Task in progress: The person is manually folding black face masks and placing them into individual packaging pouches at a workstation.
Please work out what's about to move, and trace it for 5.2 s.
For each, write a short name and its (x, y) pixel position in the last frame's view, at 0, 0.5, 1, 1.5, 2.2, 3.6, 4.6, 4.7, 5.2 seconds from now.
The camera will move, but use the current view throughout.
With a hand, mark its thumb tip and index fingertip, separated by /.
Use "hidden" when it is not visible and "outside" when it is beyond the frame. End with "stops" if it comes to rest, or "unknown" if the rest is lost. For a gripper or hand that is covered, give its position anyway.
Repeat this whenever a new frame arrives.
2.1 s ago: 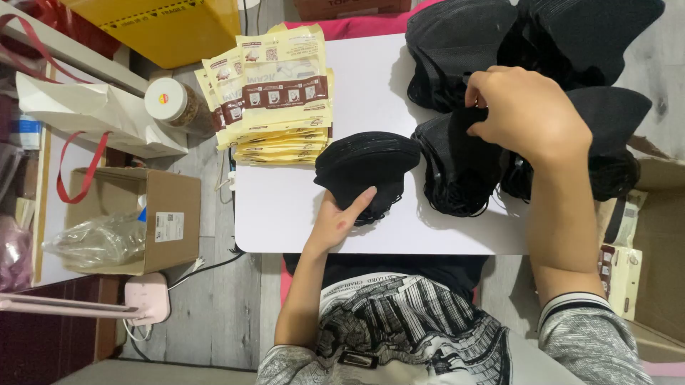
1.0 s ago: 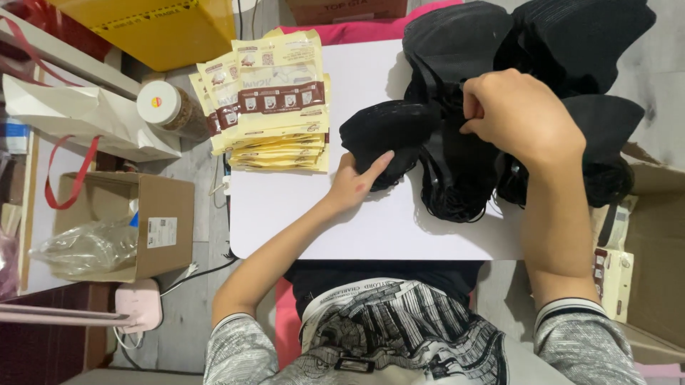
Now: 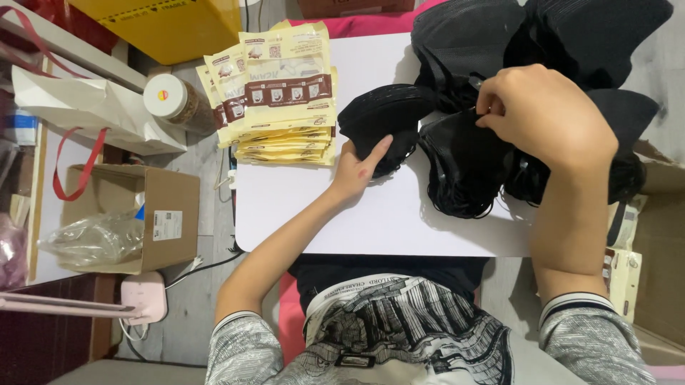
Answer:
folded black face mask: (467, 153) (467, 153) (467, 153) (467, 153) (468, 150) (474, 141) (483, 135) (479, 135) (444, 147)
left hand: (388, 138)/(388, 128) (391, 139)/(394, 133) (389, 137)/(390, 128) (391, 137)/(393, 134) (393, 138)/(391, 153) (391, 140)/(392, 133) stops
right hand: (490, 125)/(487, 120) (489, 126)/(487, 124) (492, 126)/(490, 122) (492, 125)/(493, 121) (496, 125)/(495, 120) (493, 105)/(495, 104) (499, 106)/(503, 96) (497, 106)/(502, 94) (469, 121)/(464, 107)

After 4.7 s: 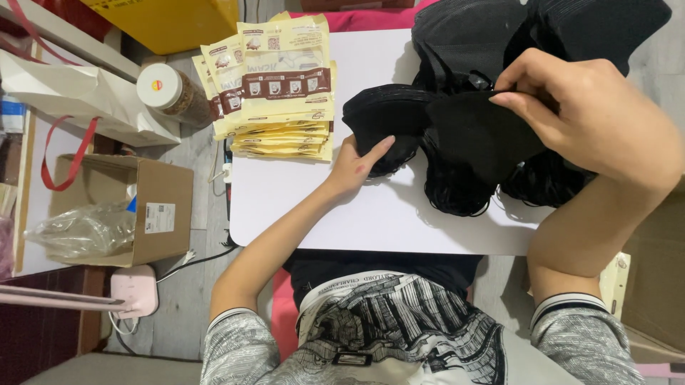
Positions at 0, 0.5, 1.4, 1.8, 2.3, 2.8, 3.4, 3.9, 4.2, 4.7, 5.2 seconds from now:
stack of folded black face masks: (387, 120) (380, 115) (385, 115) (379, 110) (378, 108) (378, 118) (380, 130) (372, 196) (366, 221) (342, 211) (347, 202)
folded black face mask: (483, 132) (448, 143) (400, 196) (381, 159) (382, 143) (381, 136) (379, 136) hidden hidden hidden hidden
left hand: (391, 139)/(394, 133) (391, 138)/(393, 130) (389, 136)/(389, 132) (383, 148)/(382, 137) (376, 160)/(372, 143) (384, 156)/(377, 156) (333, 167)/(348, 153) (300, 199)/(352, 173) (381, 237)/(368, 213) (350, 220)/(326, 216) (364, 218)/(339, 194)
right hand: (500, 103)/(505, 91) (473, 117)/(468, 103) (413, 183)/(421, 170) (404, 148)/(428, 135) (404, 130)/(426, 122) (402, 122)/(428, 117) (399, 117)/(406, 87) (382, 195)/(375, 152) (364, 231)/(348, 193) (349, 238)/(348, 189) (353, 224)/(335, 176)

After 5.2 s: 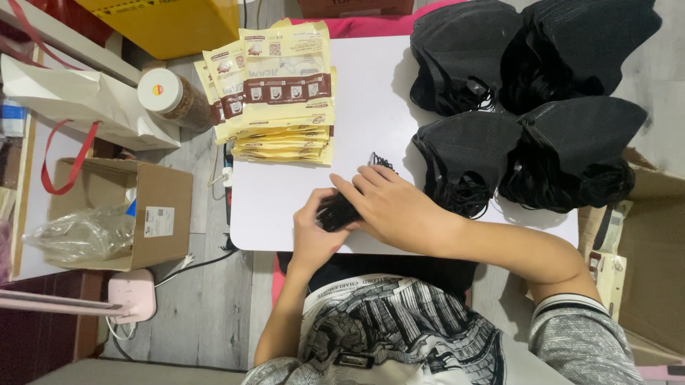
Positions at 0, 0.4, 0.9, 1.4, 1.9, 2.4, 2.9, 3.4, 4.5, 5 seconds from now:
left hand: (363, 221)/(339, 197) (350, 212)/(341, 197) (352, 210)/(343, 197) (353, 213)/(344, 201) (358, 212)/(346, 197) (353, 214)/(342, 205) (362, 221)/(352, 212) (329, 206)/(317, 194) (333, 209)/(319, 197) (338, 213)/(325, 200)
right hand: (352, 226)/(335, 178) (352, 217)/(339, 175) (349, 211)/(353, 188) (348, 214)/(351, 187) (348, 217)/(341, 167) (347, 218)/(337, 180) (355, 227)/(355, 203) (369, 199)/(369, 167) (365, 204)/(366, 172) (364, 208)/(363, 181)

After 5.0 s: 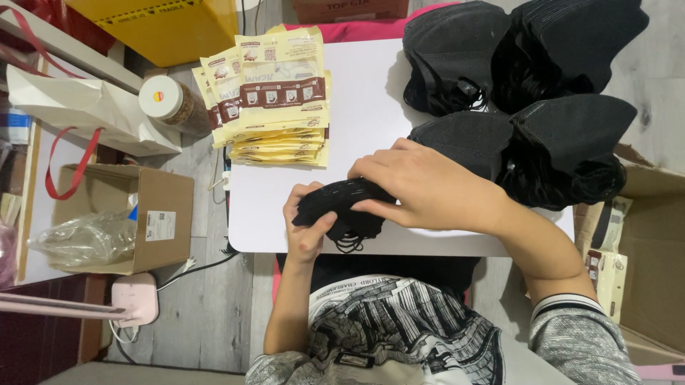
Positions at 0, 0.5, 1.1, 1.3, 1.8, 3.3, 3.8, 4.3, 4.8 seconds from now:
stack of folded black face masks: (345, 206) (347, 209) (351, 203) (353, 203) (356, 208) (402, 167) (374, 124) (375, 114) (376, 114)
left hand: (333, 213)/(320, 200) (360, 225)/(362, 202) (366, 214)/(369, 199) (360, 221)/(364, 209) (371, 219)/(374, 203) (369, 207)/(413, 188) (380, 141)/(380, 125) (378, 128)/(375, 115) (381, 129)/(382, 127)
right hand: (356, 206)/(355, 180) (360, 206)/(351, 177) (368, 206)/(359, 169) (369, 205)/(362, 170) (371, 209)/(373, 186) (429, 167)/(442, 151) (453, 148)/(463, 116) (469, 140)/(468, 120) (474, 135)/(468, 117)

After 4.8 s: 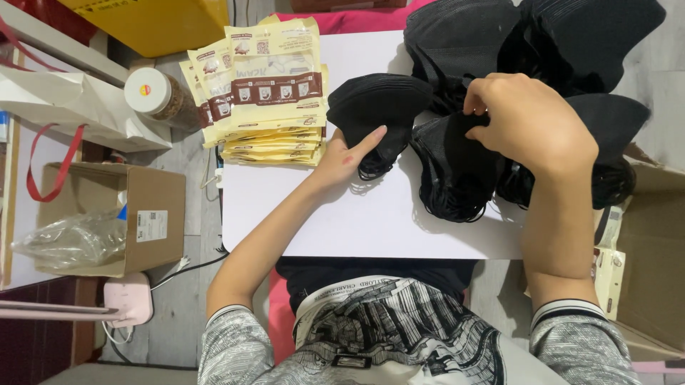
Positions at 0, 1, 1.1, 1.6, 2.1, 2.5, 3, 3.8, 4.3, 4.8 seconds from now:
folded black face mask: (457, 154) (457, 154) (457, 154) (457, 154) (457, 154) (457, 154) (458, 152) (461, 150) (469, 151) (482, 145)
left hand: (382, 130)/(383, 126) (379, 126)/(375, 113) (378, 126)/(375, 112) (378, 126)/(373, 112) (378, 126)/(374, 111) (377, 126)/(374, 110) stops
right hand: (479, 135)/(473, 116) (475, 133)/(476, 116) (477, 133)/(476, 117) (474, 130)/(478, 116) (474, 124)/(480, 116) (475, 123)/(479, 116) (478, 121)/(478, 116) (483, 113)/(474, 112) (489, 113)/(479, 118) (496, 103)/(492, 99)

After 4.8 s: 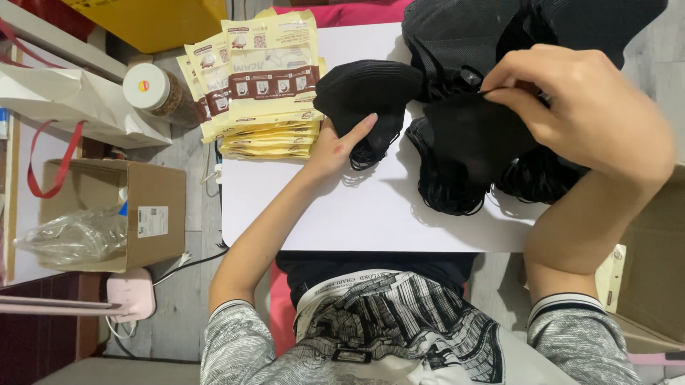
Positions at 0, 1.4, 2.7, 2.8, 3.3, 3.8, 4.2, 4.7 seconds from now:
stack of folded black face masks: (366, 102) (369, 97) (367, 104) (367, 104) (366, 112) (372, 161) (376, 238) (339, 206)
folded black face mask: (477, 134) (380, 170) (365, 122) (365, 122) (367, 124) (373, 168) hidden hidden
left hand: (372, 118)/(368, 100) (375, 119)/(366, 108) (318, 168)/(331, 144) (318, 170)/(331, 145) (348, 153)/(369, 115) (317, 175)/(351, 124) (380, 258)/(372, 214) (341, 221)/(322, 206)
right hand: (495, 94)/(491, 90) (392, 147)/(393, 138) (381, 87)/(410, 83) (383, 88)/(409, 84) (384, 90)/(402, 57) (382, 142)/(389, 89) (354, 232)/(349, 193) (342, 229)/(343, 186)

